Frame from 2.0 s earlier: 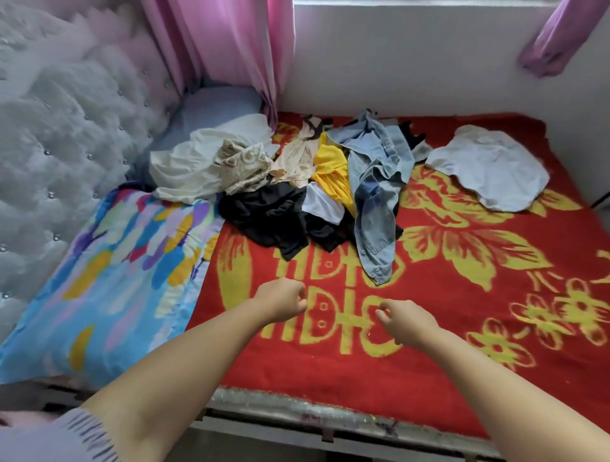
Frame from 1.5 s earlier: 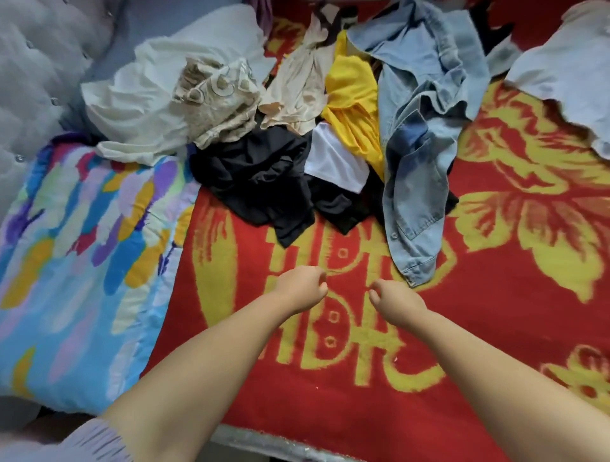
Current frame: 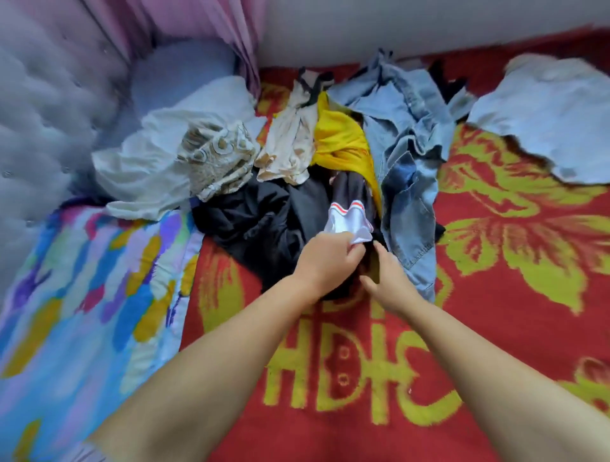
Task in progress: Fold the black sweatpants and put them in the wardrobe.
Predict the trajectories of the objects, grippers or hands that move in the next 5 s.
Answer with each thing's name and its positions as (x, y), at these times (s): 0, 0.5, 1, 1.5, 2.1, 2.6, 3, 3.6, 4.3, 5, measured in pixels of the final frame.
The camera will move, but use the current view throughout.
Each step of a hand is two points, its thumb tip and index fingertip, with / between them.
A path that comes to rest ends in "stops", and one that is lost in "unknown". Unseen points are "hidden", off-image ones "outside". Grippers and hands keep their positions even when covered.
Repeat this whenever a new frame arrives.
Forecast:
black jersey with white sleeves: (343, 217) (360, 238) (401, 305) (308, 389) (293, 384) (314, 353) (372, 405) (332, 373) (344, 430) (264, 343)
left hand: (356, 242)/(343, 257) (401, 119)/(323, 25) (252, 231)/(252, 258) (247, 102)/(297, 110) outside unknown
right hand: (360, 277)/(373, 243) outside outside (299, 325)/(387, 332) (242, 179)/(271, 154) outside (392, 115)/(384, 114) outside/(578, 163) (355, 139)/(320, 101) (459, 219)/(436, 238)

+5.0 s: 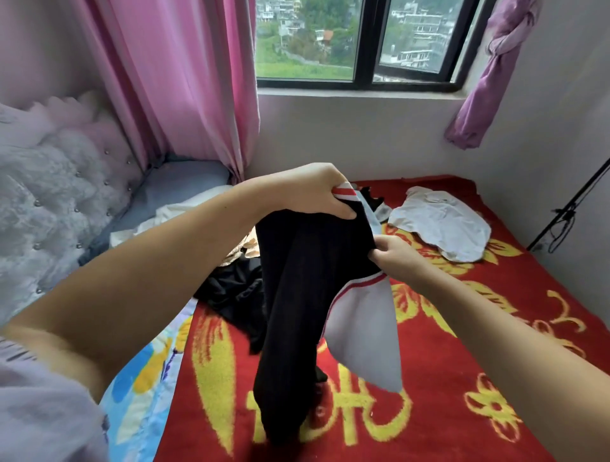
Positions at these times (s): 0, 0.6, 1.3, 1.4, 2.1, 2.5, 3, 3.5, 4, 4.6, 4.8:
black jersey with white sleeves: (310, 286) (340, 276) (536, 214) (537, 212) (410, 346) (412, 346) (413, 347) (419, 345) (412, 351) stops
left hand: (352, 213)/(340, 212) (386, 210)/(386, 210) (529, 122)/(503, 132) (523, 140)/(501, 143) (359, 412)/(359, 407) (434, 435)/(437, 433) (465, 449)/(466, 421) (470, 428)/(465, 432) (470, 458)/(472, 455) outside/(440, 416) (452, 431)/(439, 417)
right hand: (364, 252)/(360, 260) (395, 286)/(391, 278) outside outside outside/(454, 440) (481, 392)/(482, 381) (480, 387)/(480, 387) (486, 392)/(486, 397) (486, 412)/(489, 417) (478, 403)/(470, 403) (440, 372)/(437, 375)

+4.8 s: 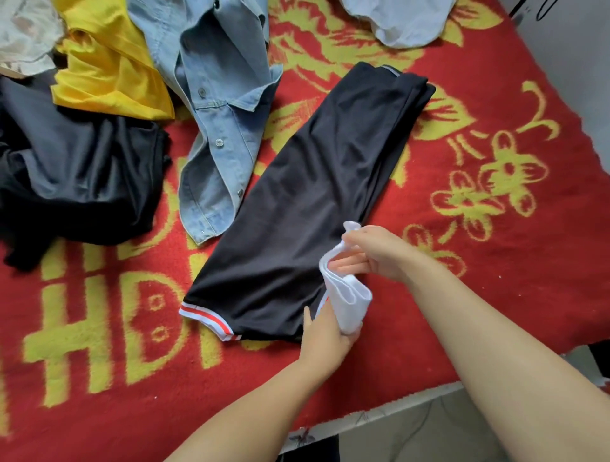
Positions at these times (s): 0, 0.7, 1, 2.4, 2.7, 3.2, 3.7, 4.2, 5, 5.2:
black jersey with white sleeves: (307, 210) (302, 204) (307, 205) (329, 181) (321, 188) (326, 184) (317, 202) (326, 222) (335, 218) (334, 220)
left hand: (355, 318)/(342, 297) (300, 304)/(293, 265) (309, 267)/(309, 249) (367, 195)/(366, 201) (377, 220)/(374, 211) (318, 214)/(315, 192) (217, 278)/(205, 266) (244, 257)/(248, 264) (260, 234)/(246, 235) (263, 242)/(255, 214)
right hand: (344, 244)/(340, 248) (319, 268)/(314, 238) (365, 228)/(355, 218) (412, 66)/(410, 56) (424, 84)/(423, 78) (359, 187)/(355, 157) (329, 344)/(300, 310) (344, 331)/(323, 314) (376, 266)/(371, 278) (365, 270)/(389, 256)

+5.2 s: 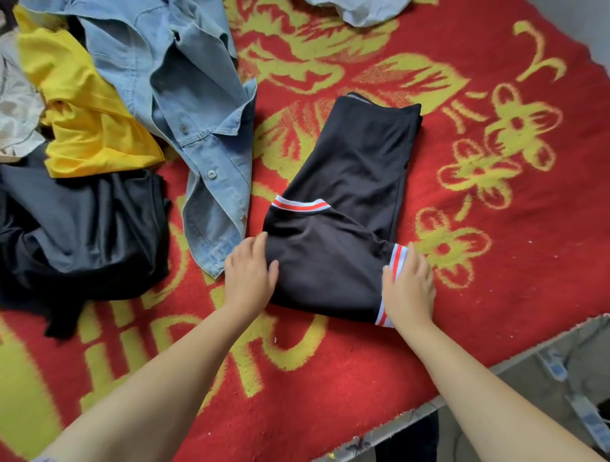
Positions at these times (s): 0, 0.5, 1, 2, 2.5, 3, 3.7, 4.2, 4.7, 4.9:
black jersey with white sleeves: (343, 224) (345, 223) (342, 264) (347, 253) (358, 241) (362, 237) (371, 239) (370, 244) (365, 240) (367, 238)
left hand: (278, 262)/(264, 236) (266, 289)/(290, 279) (298, 243)/(300, 248) (271, 292)/(301, 257) (299, 214)/(296, 212) (273, 203)/(278, 215) (290, 246)/(300, 258) (316, 240)/(322, 265) (310, 266)/(313, 288) (318, 231)/(337, 242)
right hand: (386, 268)/(408, 248) (375, 306)/(350, 287) (388, 255)/(409, 243) (386, 304)/(362, 269) (412, 221)/(417, 202) (435, 224)/(449, 216) (451, 241)/(457, 249) (427, 232)/(449, 239) (410, 223)/(399, 217) (410, 220)/(394, 214)

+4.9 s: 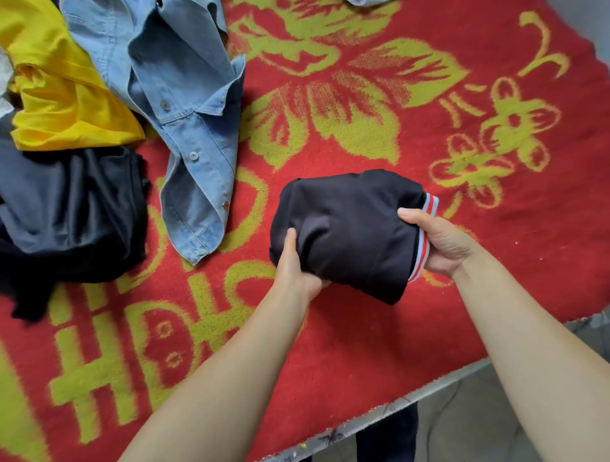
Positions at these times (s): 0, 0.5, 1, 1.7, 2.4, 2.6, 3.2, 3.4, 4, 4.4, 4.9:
black jersey with white sleeves: (351, 231) (345, 233) (350, 235) (346, 237) (298, 137) (49, 106) hidden hidden hidden hidden outside
left hand: (301, 222)/(321, 234) (289, 257)/(290, 248) (283, 202)/(280, 213) (305, 285)/(330, 230) (222, 179)/(266, 108) (26, 225)/(22, 76) unknown
right hand: (395, 215)/(378, 209) (400, 226)/(396, 221) (414, 230)/(419, 243) (359, 279)/(356, 230) (377, 173)/(317, 100) (252, 135)/(96, 35) unknown

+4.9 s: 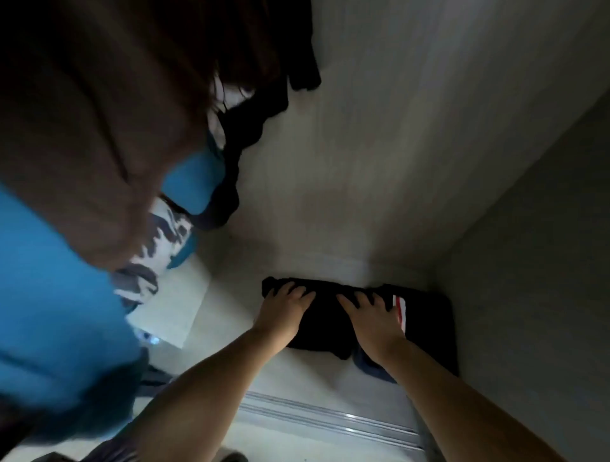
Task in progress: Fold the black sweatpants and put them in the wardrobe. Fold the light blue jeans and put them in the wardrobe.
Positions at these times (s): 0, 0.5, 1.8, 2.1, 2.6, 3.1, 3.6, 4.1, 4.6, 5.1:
black jersey with white sleeves: (329, 314) (315, 325) (308, 349) (308, 349) hidden hidden hidden hidden hidden hidden
left hand: (293, 308)/(311, 283) (293, 328)/(306, 310) (539, 267)/(520, 247) unknown
right hand: (353, 319)/(341, 287) (336, 343)/(325, 315) outside unknown

